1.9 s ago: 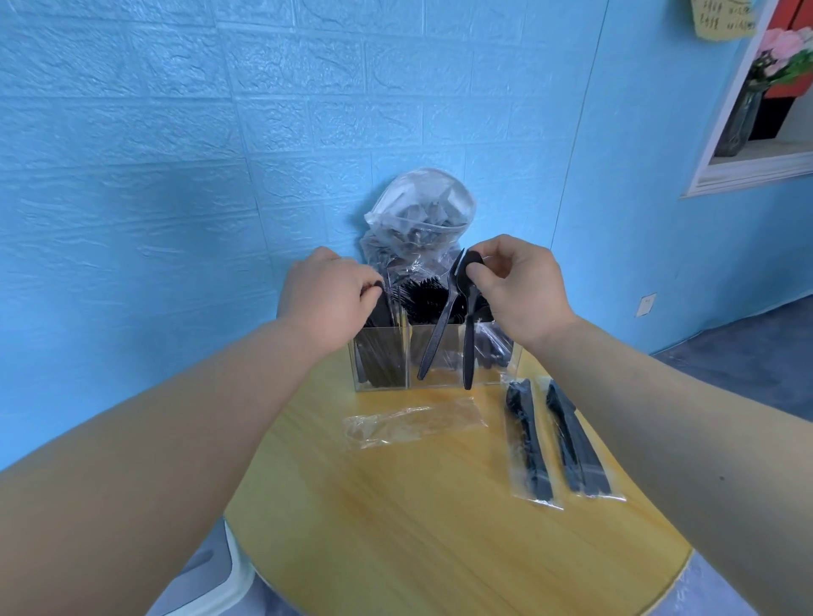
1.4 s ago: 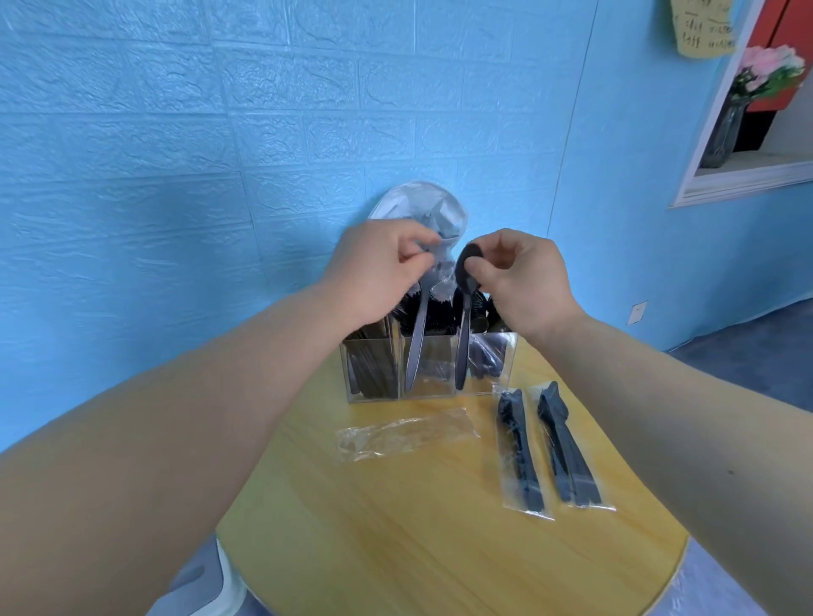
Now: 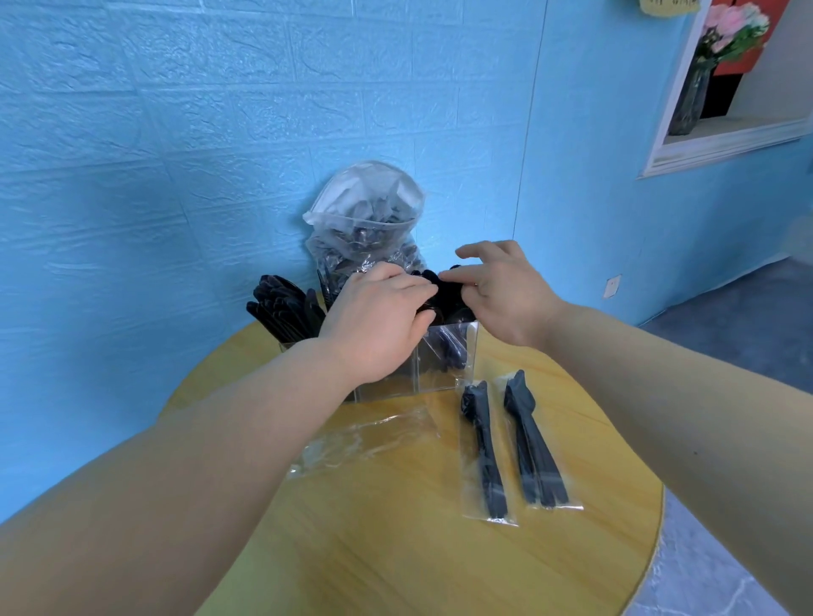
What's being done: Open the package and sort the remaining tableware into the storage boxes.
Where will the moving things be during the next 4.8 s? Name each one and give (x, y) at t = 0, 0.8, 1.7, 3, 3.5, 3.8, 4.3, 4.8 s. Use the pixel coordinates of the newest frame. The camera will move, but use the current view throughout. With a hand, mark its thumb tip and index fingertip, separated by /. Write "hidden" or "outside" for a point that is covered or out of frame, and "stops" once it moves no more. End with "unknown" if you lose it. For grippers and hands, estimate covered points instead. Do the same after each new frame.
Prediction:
clear plastic cutlery packet: (535, 442) (538, 389) (425, 533) (412, 505) (423, 465) (425, 462) (400, 445) (397, 453)
left hand: (433, 306)/(438, 277) (477, 451)/(481, 402) (423, 544)/(414, 505) (406, 519)/(376, 481) (390, 469)/(388, 476) (401, 459)/(390, 451) (316, 444)/(331, 424) (378, 467)/(395, 420)
right hand: (467, 280)/(434, 272) (555, 420)/(570, 426) (467, 525)/(457, 522) (472, 469)/(462, 471) (460, 444)/(444, 442) (462, 441)/(457, 448) (480, 433)/(471, 423) (515, 419)/(504, 416)

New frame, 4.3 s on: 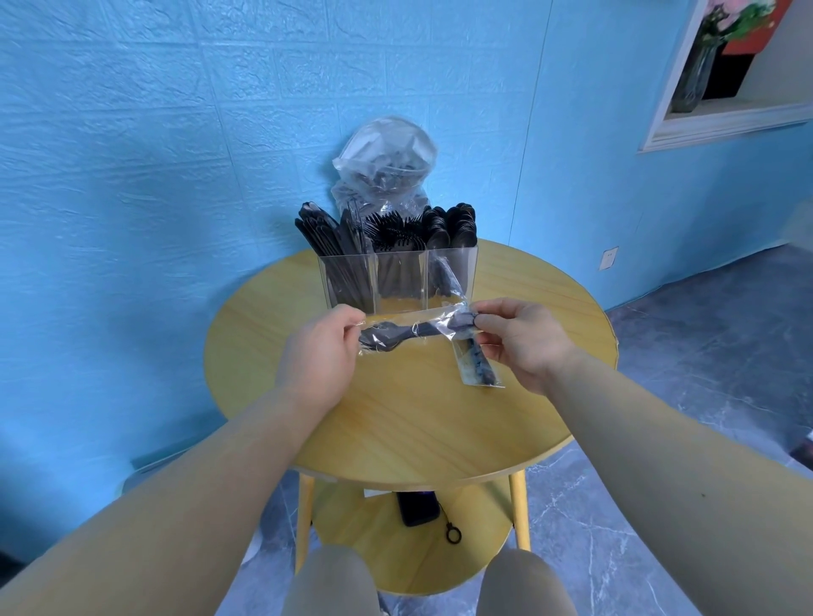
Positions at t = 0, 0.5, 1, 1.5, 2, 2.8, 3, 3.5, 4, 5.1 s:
clear plastic cutlery packet: (413, 329) (410, 335) (384, 352) stops
black plastic knife: hidden (448, 328) (470, 268) (429, 276) (415, 250) (340, 216) (348, 233) hidden hidden hidden
black plastic fork: hidden (450, 328) (472, 269) (435, 282) (425, 258) (409, 231) (414, 240) (416, 239) (381, 175) hidden
black plastic spoon: hidden (450, 328) (472, 269) (437, 280) (428, 255) (414, 230) (419, 240) (418, 237) (443, 218) (464, 178)
left hand: (349, 324)/(360, 314) (396, 343)/(409, 313) (424, 278)/(416, 273) (414, 233)/(409, 250) (396, 196)/(407, 199) (337, 180)/(332, 166) (345, 206)/(342, 178) (395, 195)/(398, 181) (367, 125)/(368, 133) (435, 224)/(446, 210)
right hand: (475, 321)/(468, 314) (503, 316)/(494, 312) (538, 273)/(535, 268) (459, 280)/(451, 270) (414, 222)/(398, 220) (420, 196)/(412, 195) (421, 207)/(415, 204) (418, 206)/(412, 198) (449, 179)/(441, 179) (483, 137)/(477, 133)

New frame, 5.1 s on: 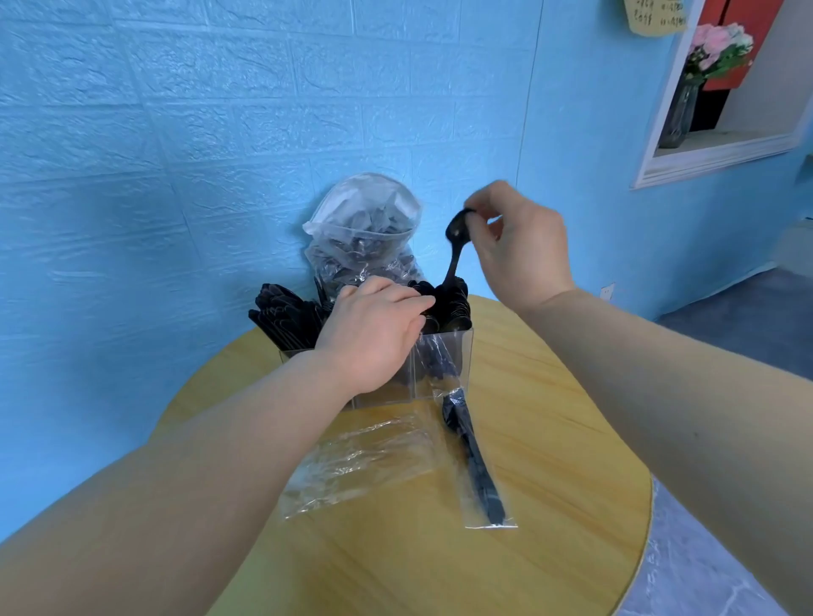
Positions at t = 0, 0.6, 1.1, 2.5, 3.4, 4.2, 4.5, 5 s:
clear plastic cutlery packet: (473, 455) (473, 455) (469, 416) (398, 505) (392, 499) (397, 491) (382, 482) (374, 490)
black plastic spoon: (453, 260) (456, 305) hidden hidden hidden hidden hidden hidden
black plastic knife: hidden hidden hidden hidden hidden (410, 498) (432, 472) (423, 488)
black plastic fork: hidden hidden hidden hidden hidden (410, 500) (441, 472) (428, 488)
black plastic spoon: hidden hidden hidden hidden hidden (410, 502) (441, 474) (428, 490)
left hand: (421, 311)/(434, 289) (424, 353)/(431, 322) (426, 471)/(433, 427) (376, 520)/(375, 490) (351, 514)/(370, 482) (329, 503)/(346, 489) (303, 516)/(325, 470) (382, 528)/(401, 480)
right hand: (474, 213)/(467, 208) (485, 328)/(487, 320) (504, 470)/(514, 473) (438, 496)/(455, 512) (468, 471)/(461, 482) (470, 466)/(468, 488) (521, 447)/(511, 475) (474, 483)/(455, 454)

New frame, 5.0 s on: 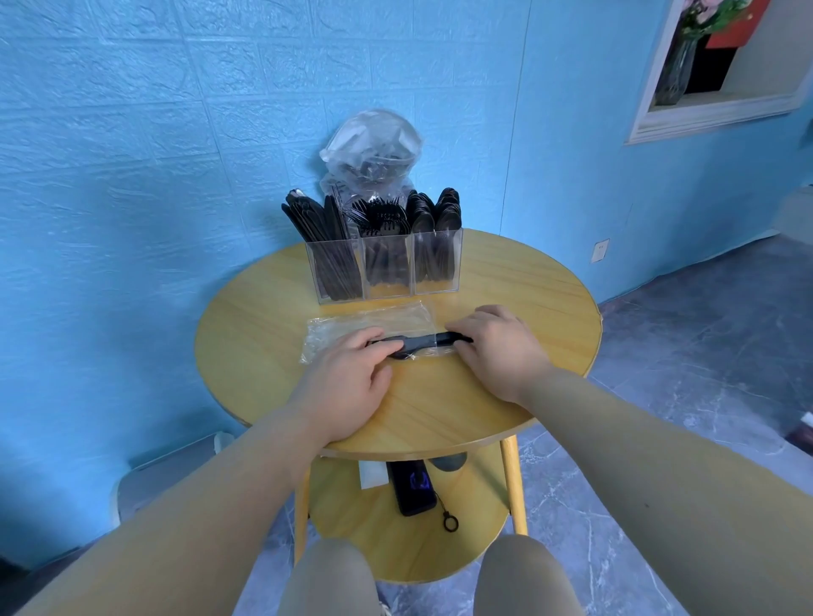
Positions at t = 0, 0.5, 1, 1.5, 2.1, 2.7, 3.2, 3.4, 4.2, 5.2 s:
black plastic knife: (419, 342) (474, 319) (436, 266) (437, 273) (326, 166) (338, 220) hidden hidden hidden hidden
black plastic fork: (423, 342) (479, 319) (443, 272) (462, 282) (444, 223) (429, 236) (400, 216) (366, 133) hidden hidden
black plastic spoon: (423, 343) (479, 317) (444, 271) (465, 274) (420, 201) (404, 217) (386, 206) (414, 187) (452, 155) (425, 207)
left hand: (387, 359)/(402, 332) (387, 358)/(386, 332) (420, 237)/(423, 240) (420, 232)/(436, 230) (309, 117)/(318, 118) (327, 185)/(331, 172) (386, 159)/(394, 162) (342, 65)/(353, 71) (403, 187)/(407, 173) (416, 227)/(417, 194)
right hand: (458, 333)/(445, 320) (517, 317)/(501, 312) (470, 307)/(464, 302) (441, 244)/(421, 246) (450, 184)/(434, 182) (428, 199)/(414, 196) (418, 191)/(410, 185) (451, 159)/(434, 161) (493, 108)/(484, 111) (435, 191)/(430, 177)

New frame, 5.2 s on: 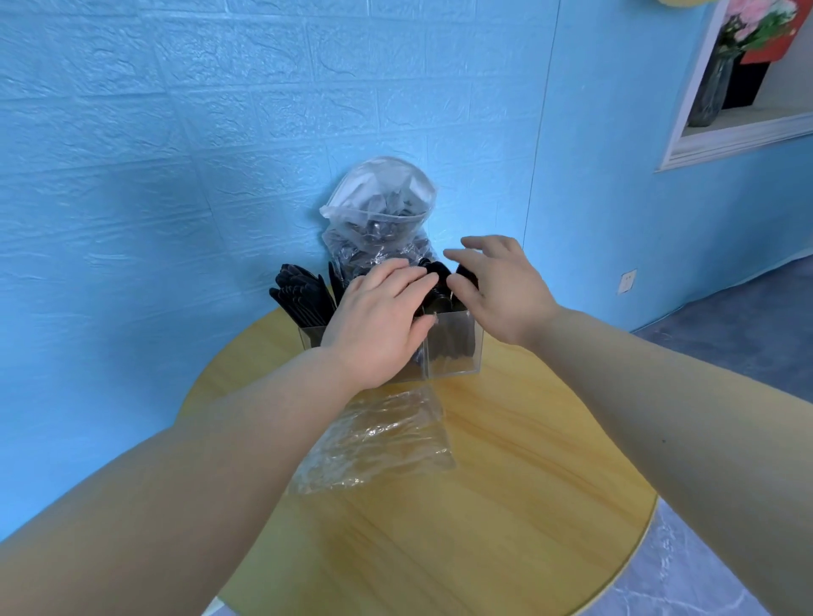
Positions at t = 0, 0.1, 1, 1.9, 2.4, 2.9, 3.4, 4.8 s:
clear plastic wrapper: (375, 428) (375, 428) (371, 443) (421, 418) (133, 528) (148, 602) (178, 584) hidden
clear plastic cutlery packet: (376, 443) (376, 443) (370, 455) (422, 420) (128, 535) (145, 604) (177, 584) hidden
clear plastic cutlery packet: (379, 457) (379, 457) (368, 470) (426, 424) (117, 548) (137, 608) (172, 586) hidden
left hand: (429, 315)/(430, 272) (418, 319)/(419, 285) (340, 439)/(340, 416) (397, 431)/(385, 408) (125, 557)/(108, 517) outside/(114, 599) outside/(148, 584) outside/(141, 583)
right hand: (452, 270)/(445, 249) (461, 273)/(454, 255) (388, 478)/(389, 383) (462, 438)/(457, 432) (139, 533)/(126, 509) (166, 584)/(164, 570) (199, 563)/(198, 557) (192, 577)/(199, 582)

